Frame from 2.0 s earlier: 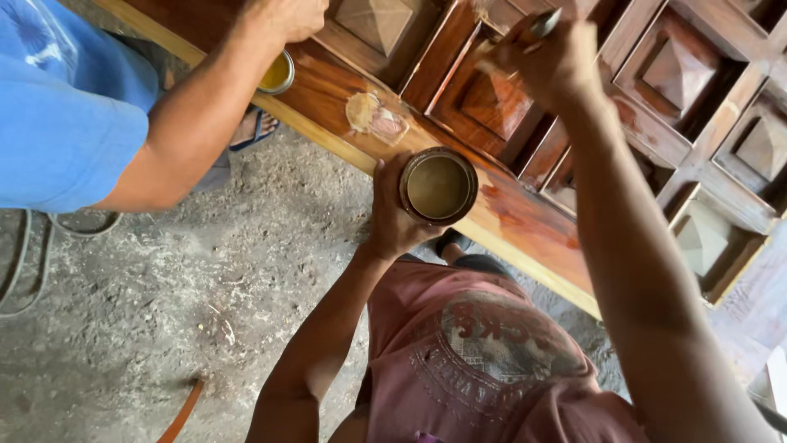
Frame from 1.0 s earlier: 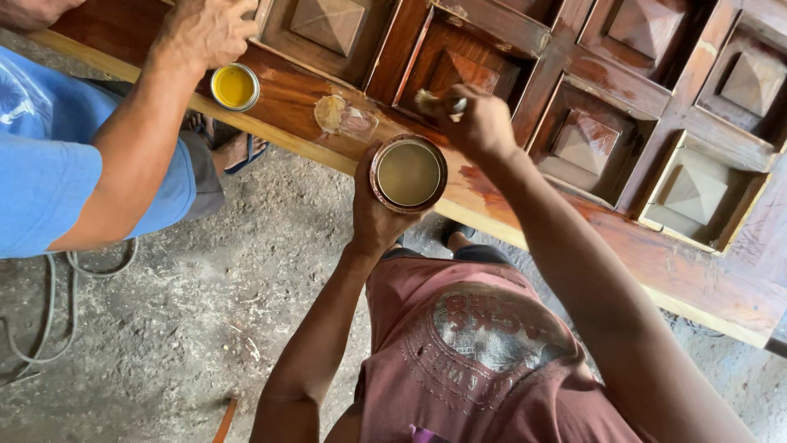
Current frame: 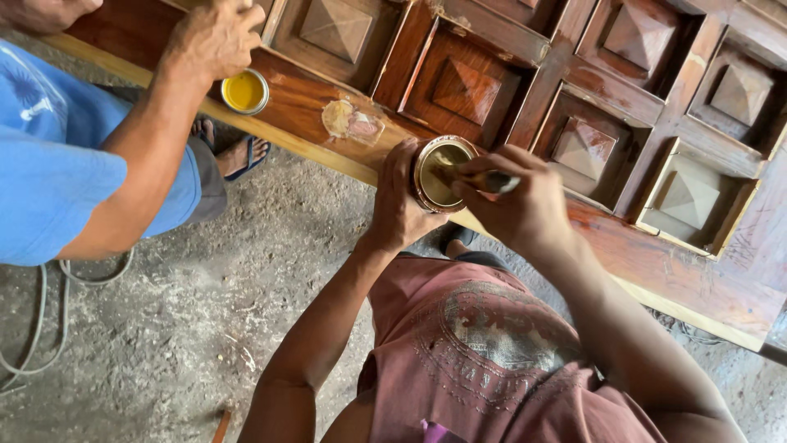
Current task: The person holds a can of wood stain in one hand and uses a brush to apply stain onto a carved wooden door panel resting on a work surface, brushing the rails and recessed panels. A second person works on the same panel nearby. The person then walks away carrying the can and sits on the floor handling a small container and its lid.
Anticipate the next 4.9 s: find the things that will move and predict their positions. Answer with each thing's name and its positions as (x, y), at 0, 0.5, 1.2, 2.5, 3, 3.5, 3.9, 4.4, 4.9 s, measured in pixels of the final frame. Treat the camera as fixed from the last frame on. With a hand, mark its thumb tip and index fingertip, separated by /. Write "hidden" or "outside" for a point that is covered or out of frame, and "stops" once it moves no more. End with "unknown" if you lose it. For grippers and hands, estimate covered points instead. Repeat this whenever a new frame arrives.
orange can of wood stain: (445, 175) (491, 192) (487, 188) (481, 189) stops
paintbrush with yellow handle: (473, 180) (576, 211) (615, 190) (586, 188) (633, 190) (587, 139) (601, 165) (633, 185) (587, 125)
left hand: (456, 202)/(413, 145) (493, 223)/(466, 164) (500, 209)/(469, 158) (494, 211)/(464, 161) (493, 212)/(462, 162) (485, 220)/(454, 162) (486, 214)/(455, 165) (488, 216)/(459, 167) (492, 217)/(463, 166)
right hand: (453, 190)/(461, 174) (567, 212)/(570, 207) (602, 191)/(603, 189) (591, 190)/(593, 187) (617, 178)/(618, 189) (583, 133)/(569, 151) (589, 171)/(596, 171) (621, 193)/(619, 184) (589, 132)/(586, 123)

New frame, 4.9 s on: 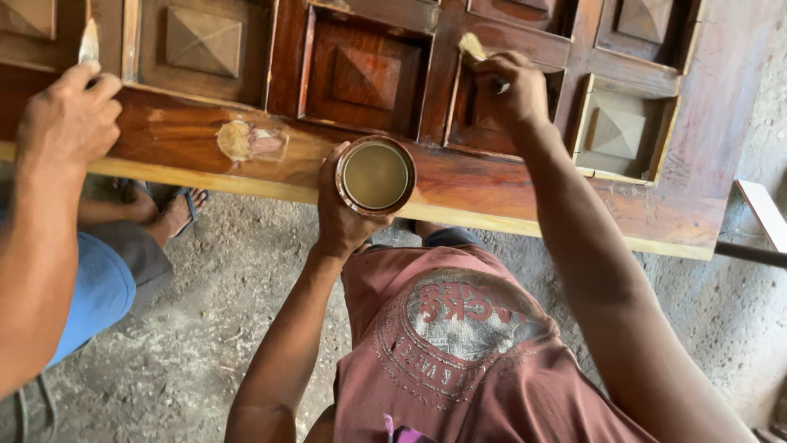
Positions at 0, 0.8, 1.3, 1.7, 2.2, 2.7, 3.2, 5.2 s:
orange can of wood stain: (375, 176) (370, 178) (369, 177) (368, 176) (367, 178) (368, 179) (368, 179) (347, 167)
paintbrush with yellow handle: (484, 65) (489, 67) (553, 72) (533, 113) (562, 87) (554, 111) (546, 119) (546, 160)
left hand: (401, 197)/(342, 149) (391, 201)/(333, 149) (392, 200)/(333, 147) (393, 197)/(331, 150) (392, 201)/(331, 150) (389, 205)/(329, 154) (389, 209)/(329, 154) (369, 196)/(322, 135)
right hand: (490, 73)/(482, 63) (489, 58)/(486, 52) (535, 76)/(541, 73) (526, 108)/(531, 102) (546, 90)/(548, 90) (538, 103)/(561, 103) (529, 123)/(535, 125) (545, 152)/(550, 155)

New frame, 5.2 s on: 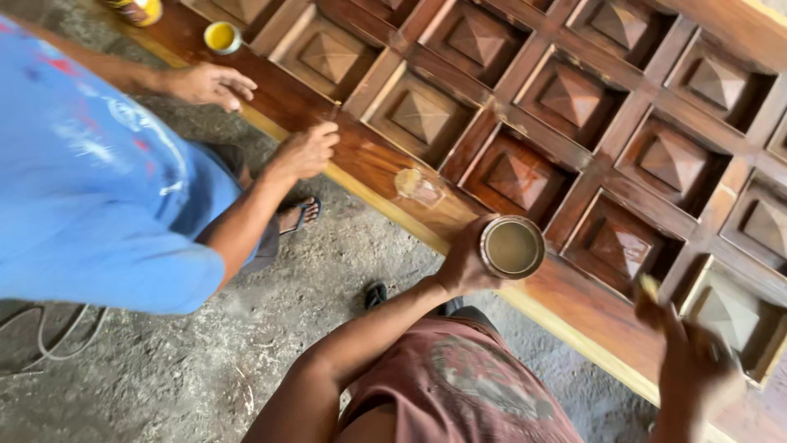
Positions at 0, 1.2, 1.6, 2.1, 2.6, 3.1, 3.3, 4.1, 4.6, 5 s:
orange can of wood stain: (510, 247) (400, 388) (356, 381) (305, 396) (318, 417) (333, 374) (341, 354) (389, 379) (400, 342) (391, 285)
paintbrush with yellow handle: (670, 320) (633, 332) (605, 344) (419, 219) (428, 224) (573, 313) (660, 360) (394, 404) (499, 376) (521, 276)
left hand: (516, 276)/(503, 218) (435, 400)/(366, 381) (391, 404)/(320, 373) (351, 409)/(278, 390) (363, 414)/(280, 429) (375, 385)/(299, 374) (380, 370)/(311, 345) (408, 403)/(359, 359) (416, 371)/(367, 319) (421, 314)/(371, 266)
right hand: (672, 312)/(675, 317) (623, 329)/(631, 329) (601, 339)/(606, 340) (410, 221)/(417, 222) (417, 234)/(428, 231) (561, 314)/(568, 313) (645, 351)/(653, 356) (384, 404)/(388, 392) (513, 374)/(513, 368) (518, 281)/(523, 277)

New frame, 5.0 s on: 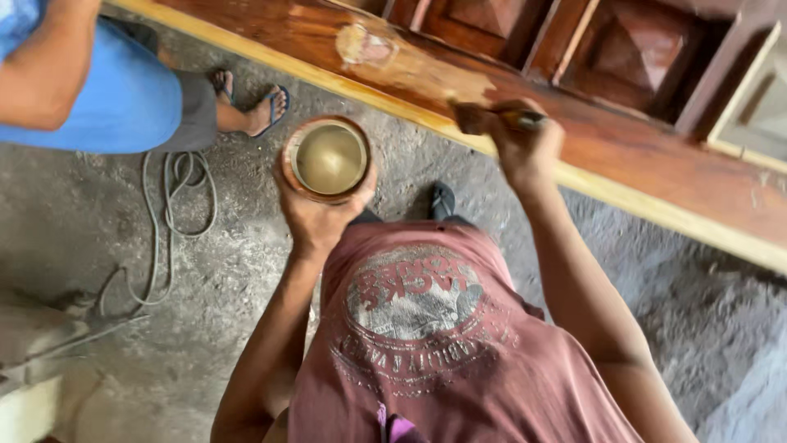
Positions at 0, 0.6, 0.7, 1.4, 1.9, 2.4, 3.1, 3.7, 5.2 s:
orange can of wood stain: (328, 160) (280, 129) (273, 127) (227, 111) (213, 121) (225, 110) (229, 117) (260, 121) (490, 146)
paintbrush with yellow handle: (492, 118) (498, 154) (412, 119) (413, 111) (454, 116) (446, 99) (571, 119) (656, 209) outside
left hand: (373, 185)/(298, 144) (321, 158)/(249, 107) (311, 158)/(241, 106) (264, 143)/(192, 93) (249, 146)/(180, 105) (261, 143)/(188, 90) (264, 148)/(197, 95) (291, 158)/(231, 96) (498, 187)/(473, 111)
right hand: (489, 125)/(495, 119) (489, 157)/(495, 159) (407, 130)/(410, 124) (408, 119)/(416, 117) (455, 116)/(456, 115) (446, 95)/(450, 101) (563, 98)/(570, 94) (649, 189)/(639, 192) outside

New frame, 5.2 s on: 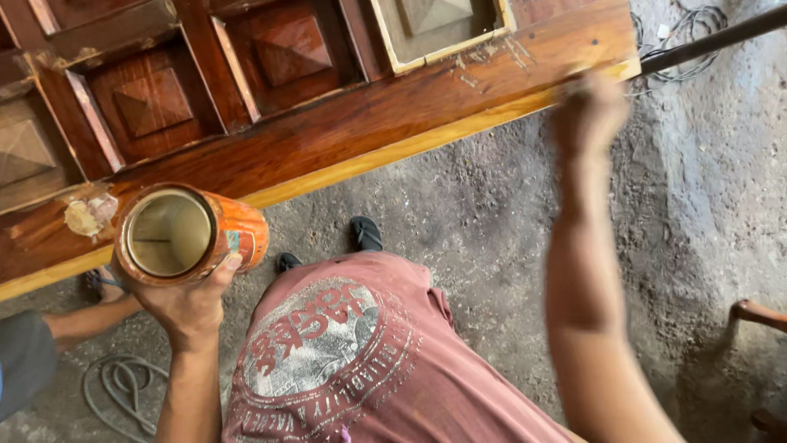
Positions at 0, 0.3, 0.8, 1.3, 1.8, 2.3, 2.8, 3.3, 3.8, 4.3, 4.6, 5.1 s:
orange can of wood stain: (191, 234) (188, 239) (174, 249) (150, 267) (98, 303) (45, 335) outside (18, 422) outside outside outside outside
paintbrush with yellow handle: (575, 86) (450, 129) (520, 88) (536, 83) (219, 195) (353, 105) (332, 111) (201, 161) (149, 180) (149, 203) (58, 243) (228, 143)
left hand: (233, 255)/(145, 224) (233, 258)/(147, 225) (219, 264)/(122, 246) (202, 276)/(98, 262) (153, 306)/(39, 312) (101, 331)/outside (60, 380)/outside (70, 402)/outside (131, 429)/outside outside outside outside
right hand: (572, 73)/(565, 89) (461, 138)/(456, 133) (518, 88)/(513, 94) (541, 75)/(527, 74) (250, 190)/(244, 181) (353, 93)/(347, 103) (336, 106)/(329, 108) (208, 166)/(204, 158) (144, 187)/(138, 181) (146, 210)/(138, 205) (63, 255)/(64, 250) (219, 139)/(232, 139)

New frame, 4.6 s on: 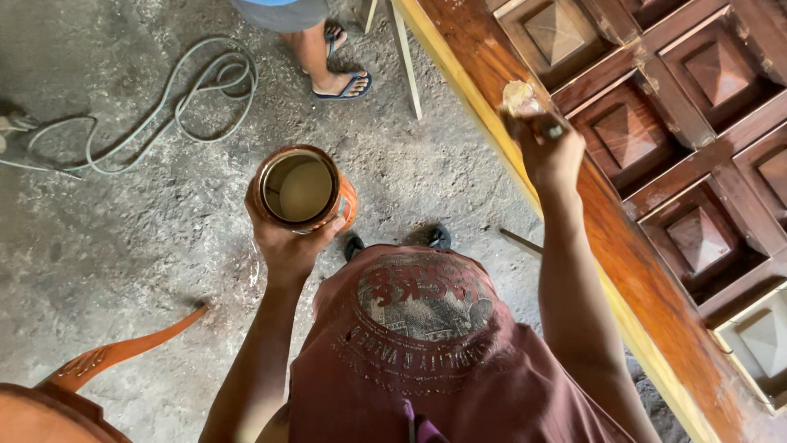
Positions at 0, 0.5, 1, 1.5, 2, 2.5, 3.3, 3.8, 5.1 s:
orange can of wood stain: (305, 190) (243, 215) (233, 209) (274, 213) (307, 185) (415, 120) (466, 22) outside outside
paintbrush with yellow handle: (535, 123) (614, 221) (480, 161) (262, 225) (352, 181) (515, 152) (644, 169) (770, 266) outside
left hand: (343, 218)/(269, 172) (291, 236)/(204, 205) (276, 227)/(196, 196) (304, 237)/(232, 189) (337, 218)/(270, 155) (432, 159)/(389, 82) (475, 66)/outside (442, 1)/outside outside
right hand: (522, 126)/(526, 126) (620, 216)/(619, 223) (465, 157)/(469, 154) (251, 228)/(250, 221) (330, 184)/(344, 179) (530, 148)/(528, 149) (678, 188)/(671, 186) (779, 297)/(749, 284) outside

